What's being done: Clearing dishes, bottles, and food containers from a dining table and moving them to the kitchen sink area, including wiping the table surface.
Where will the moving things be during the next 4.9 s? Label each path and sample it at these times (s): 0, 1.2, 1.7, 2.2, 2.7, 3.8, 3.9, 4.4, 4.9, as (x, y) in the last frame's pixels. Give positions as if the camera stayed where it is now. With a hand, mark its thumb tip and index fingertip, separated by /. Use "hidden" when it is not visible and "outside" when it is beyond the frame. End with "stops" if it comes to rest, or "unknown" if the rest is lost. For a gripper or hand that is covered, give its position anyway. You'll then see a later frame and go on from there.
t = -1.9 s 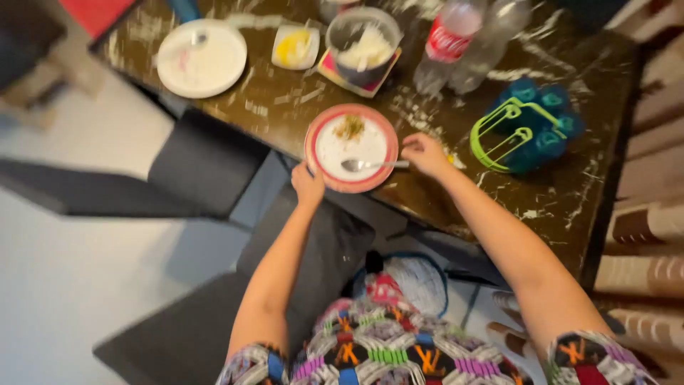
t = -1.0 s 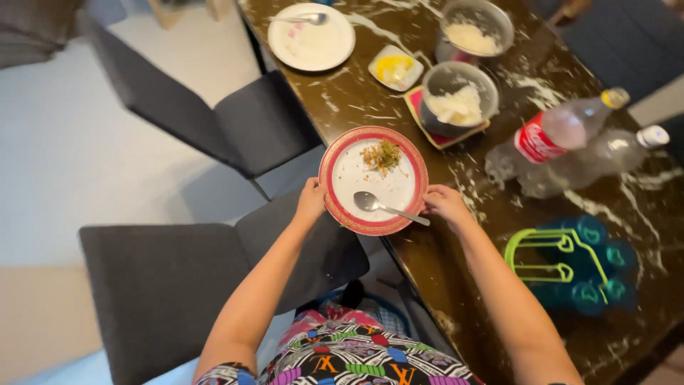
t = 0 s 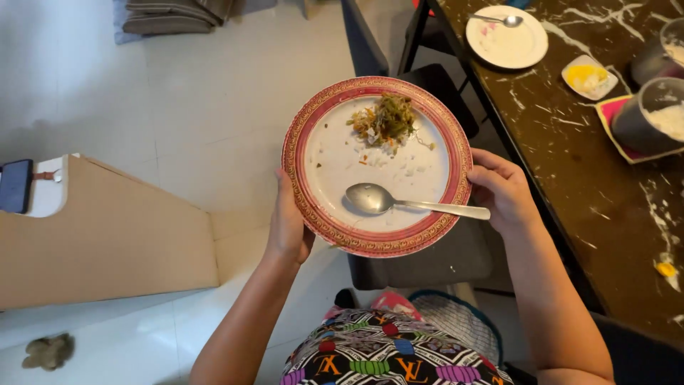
red-rimmed plate with leftovers and spoon: (376, 167) (305, 27) (314, 15) outside outside outside outside outside outside
blue plastic cup: (519, 60) (519, 60) (519, 60) (519, 60) (519, 60) (519, 61) (517, 65) (534, 61) (537, 57)
left hand: (279, 163)/(312, 154) outside outside outside outside outside outside outside outside
right hand: (464, 172)/(458, 149) (351, 66)/(363, 52) (357, 45)/(370, 31) (381, 13)/(394, 4) (423, 19)/(437, 15) (508, 20)/(541, 30) (513, 25)/(538, 32) (530, 24)/(559, 34) (505, 87)/(502, 96)

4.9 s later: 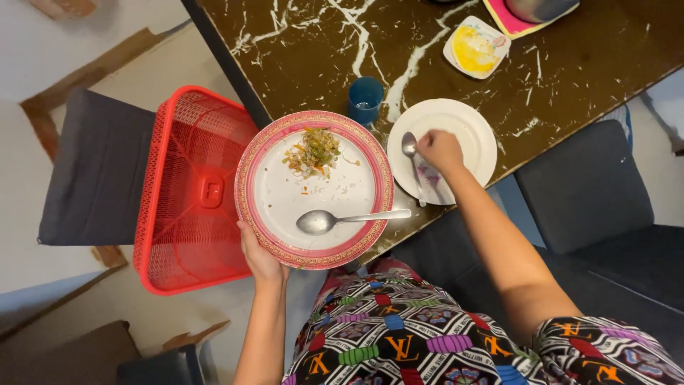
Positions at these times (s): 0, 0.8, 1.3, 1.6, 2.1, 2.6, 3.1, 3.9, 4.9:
red-rimmed plate with leftovers and spoon: (314, 190) (346, 191) (365, 196) (380, 191) (381, 198) (400, 197) (402, 227) outside outside
white plate: (442, 151) (442, 151) (442, 151) (442, 151) (433, 141) (466, 178) (474, 239) outside hidden
small metal spoon: (413, 163) (501, 142) (509, 147) (517, 156) (489, 152) (526, 182) (541, 255) outside outside
left hand: (236, 216)/(253, 201) (272, 208)/(285, 192) (291, 209)/(304, 195) (308, 198)/(321, 183) (311, 204)/(322, 189) (331, 192)/(343, 181) (332, 202)/(348, 194) (433, 320)/(445, 323) outside
right hand: (420, 143)/(425, 145) (495, 157)/(496, 158) (501, 154)/(494, 161) (506, 155)/(498, 157) (472, 150)/(469, 159) (503, 179)/(496, 182) (510, 241)/(501, 241) outside outside

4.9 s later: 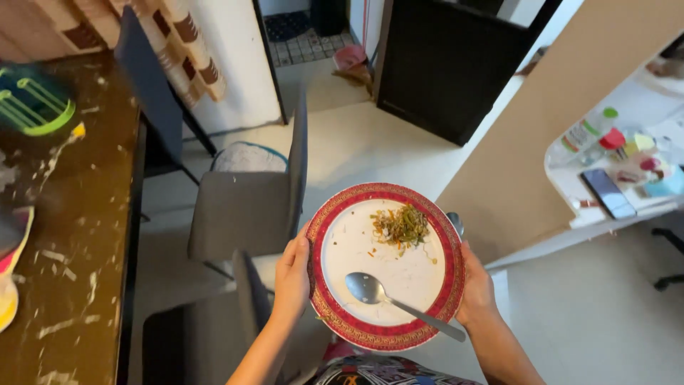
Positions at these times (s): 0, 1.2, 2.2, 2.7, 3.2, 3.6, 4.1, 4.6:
red-rimmed plate with leftovers and spoon: (385, 266) (340, 45) hidden hidden outside outside outside outside
small metal spoon: (455, 226) outside hidden hidden outside outside outside outside
left hand: (305, 239)/(312, 223) outside outside outside outside outside outside outside
right hand: (463, 242)/(432, 242) outside unknown

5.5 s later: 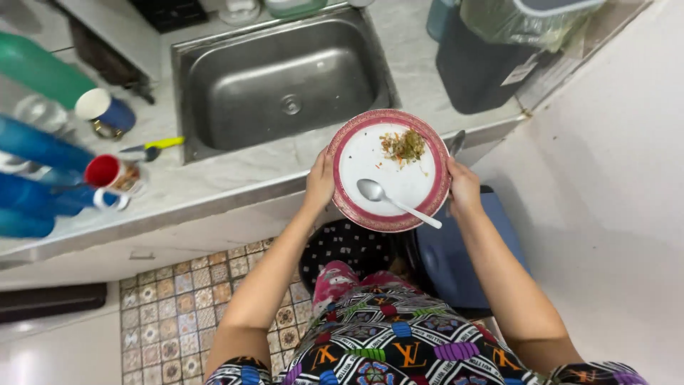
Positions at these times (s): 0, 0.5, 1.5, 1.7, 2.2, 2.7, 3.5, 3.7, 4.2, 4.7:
red-rimmed plate with leftovers and spoon: (388, 170) (404, 145) (403, 123) (391, 123) stops
small metal spoon: (456, 145) (457, 129) (395, 111) (391, 108) (370, 122) hidden hidden hidden hidden hidden
left hand: (329, 152)/(333, 144) (360, 102)/(363, 100) (367, 124)/(369, 111) (361, 128)/(366, 119) (286, 189)/(284, 179) outside outside outside outside outside
right hand: (450, 159)/(444, 167) (455, 138)/(450, 144) (407, 130)/(405, 125) (403, 130)/(402, 126) (299, 166)/(288, 159) outside outside outside outside outside

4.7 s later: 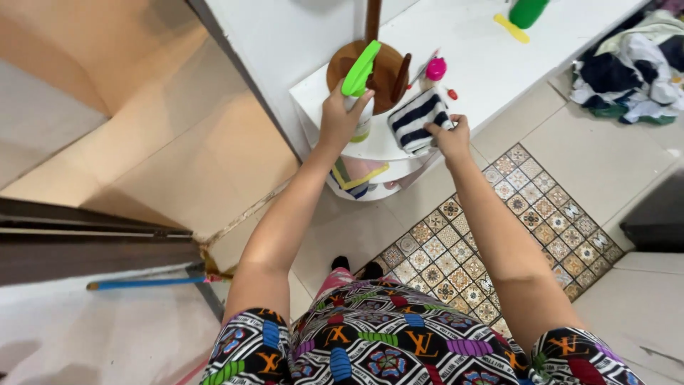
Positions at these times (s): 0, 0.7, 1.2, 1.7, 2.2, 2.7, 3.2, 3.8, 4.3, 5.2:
white spray bottle with green trigger: hidden hidden hidden hidden hidden hidden outside outside outside (582, 253)
left hand: (373, 92)/(360, 81) (316, 138)/(296, 119) (273, 158)/(260, 135) (329, 224)/(337, 190) (425, 303)/(444, 268) outside/(622, 362) outside outside outside outside
right hand: (424, 124)/(447, 118) (429, 124)/(444, 117) (400, 145)/(427, 130) (350, 222)/(394, 197) (443, 293)/(491, 284) (599, 372)/(656, 374) outside outside outside (587, 295)/(597, 265)

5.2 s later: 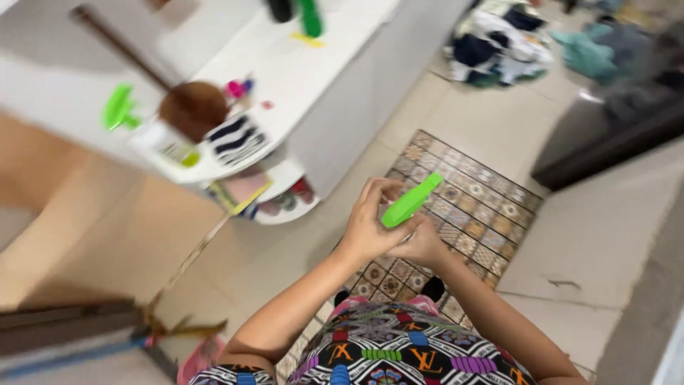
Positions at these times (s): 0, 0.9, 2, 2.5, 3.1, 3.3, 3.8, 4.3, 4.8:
white spray bottle with green trigger: (406, 209) (233, 225) (18, 257) outside outside outside outside outside outside
navy and white striped cloth: (237, 140) (233, 141) (1, 187) outside outside outside outside outside outside
left hand: (423, 220)/(403, 186) (196, 216)/(194, 208) outside outside outside outside outside outside outside
right hand: (375, 243)/(378, 213) (224, 147)/(256, 127) outside outside outside outside outside outside outside

